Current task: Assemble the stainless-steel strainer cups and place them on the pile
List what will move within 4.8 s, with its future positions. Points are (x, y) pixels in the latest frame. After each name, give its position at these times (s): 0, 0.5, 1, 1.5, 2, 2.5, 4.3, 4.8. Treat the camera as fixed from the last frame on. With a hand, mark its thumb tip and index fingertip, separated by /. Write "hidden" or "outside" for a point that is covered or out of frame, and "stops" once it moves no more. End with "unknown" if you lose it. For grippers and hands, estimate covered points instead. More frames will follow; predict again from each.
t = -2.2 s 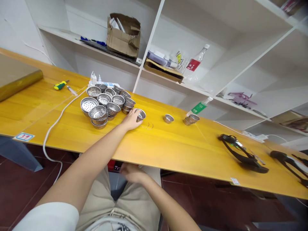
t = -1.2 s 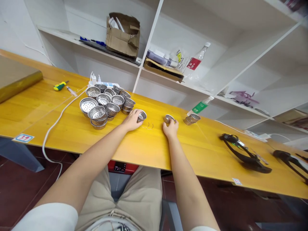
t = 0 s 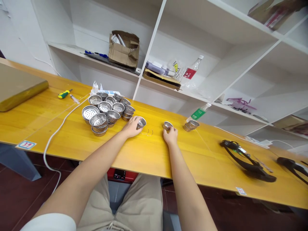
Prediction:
stainless-steel strainer cup: (167, 126) (167, 126) (168, 127) (163, 121) (149, 118) (147, 120) (144, 120) (141, 117)
left hand: (141, 128)/(143, 120) (141, 128)/(143, 120) (141, 128)/(142, 118) (141, 128)/(141, 117) (141, 127)/(143, 115) (145, 126)/(146, 114) (142, 126)/(145, 115) (142, 122)/(140, 116)
right hand: (164, 129)/(168, 127) (164, 129)/(168, 127) (165, 127)/(168, 129) (159, 124)/(160, 125) (145, 123)/(147, 122) (144, 125)/(146, 122) (167, 117)/(161, 127) unknown

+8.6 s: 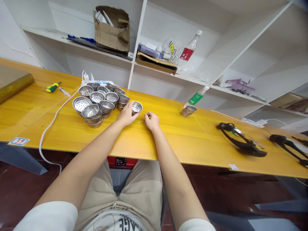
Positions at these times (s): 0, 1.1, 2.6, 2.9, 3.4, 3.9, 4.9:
left hand: (138, 113)/(136, 102) (139, 110)/(135, 100) (135, 108)/(136, 105) (137, 109)/(138, 107) (138, 111)/(139, 109) stops
right hand: (145, 114)/(145, 118) (150, 112)/(148, 115) (144, 122)/(144, 123) (144, 122)/(146, 124) (145, 121)/(146, 126) (145, 122)/(145, 124) (145, 124)/(146, 126)

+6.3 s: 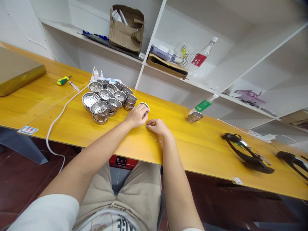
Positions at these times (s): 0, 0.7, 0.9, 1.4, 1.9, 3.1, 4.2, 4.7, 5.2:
thin curved wire handle: (147, 125) (151, 129) (152, 130) (150, 134) (150, 136) (148, 138) (142, 155) (145, 152) (156, 104)
left hand: (146, 114)/(148, 114) (145, 113)/(147, 113) (145, 113)/(147, 113) (145, 113)/(147, 113) (146, 114)/(148, 114) (146, 114)/(148, 114) (146, 115)/(148, 115) (147, 115)/(148, 114) (150, 118)/(153, 102)
right hand: (147, 126)/(146, 127) (151, 130)/(151, 129) (155, 134)/(155, 135) (155, 141)/(155, 141) (153, 140)/(153, 141) (153, 144)/(152, 145) (147, 163)/(142, 157) (153, 157)/(149, 156) (157, 109)/(157, 111)

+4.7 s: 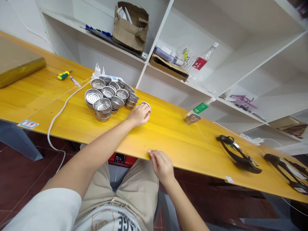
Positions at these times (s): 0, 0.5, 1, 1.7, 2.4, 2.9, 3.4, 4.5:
thin curved wire handle: (146, 150) (158, 104) (160, 108) (158, 111) (157, 112) (156, 113) (156, 114) (158, 110)
left hand: (148, 114)/(150, 114) (152, 117)/(155, 101) (153, 121)/(159, 103) (153, 123)/(159, 108) (153, 124)/(159, 109) (153, 124)/(158, 110) (152, 124)/(158, 111) (150, 116)/(156, 106)
right hand: (153, 155)/(149, 154) (159, 108)/(159, 111) (161, 110)/(161, 113) (158, 112)/(158, 114) (157, 112)/(158, 114) (157, 113)/(157, 115) (157, 113)/(159, 116) (159, 111)/(157, 113)

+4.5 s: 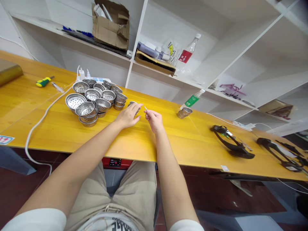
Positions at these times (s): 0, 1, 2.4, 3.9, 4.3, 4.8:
stainless-steel strainer cup: (133, 106) (135, 110) (140, 115) (135, 116) stops
stainless-steel strainer cup: (133, 104) (136, 107) (138, 105) (143, 110) stops
thin curved wire handle: (145, 109) (145, 114) (145, 118) (148, 119) (149, 121) (142, 113)
left hand: (139, 116)/(144, 106) (135, 112)/(136, 112) (137, 109)/(135, 110) (136, 119)/(132, 119) (135, 120)/(132, 117) (134, 121)/(139, 111)
right hand: (146, 110)/(145, 112) (145, 115)/(144, 118) (145, 118)/(143, 118) (149, 118)/(147, 119) (156, 111)/(155, 112) (143, 111)/(144, 113)

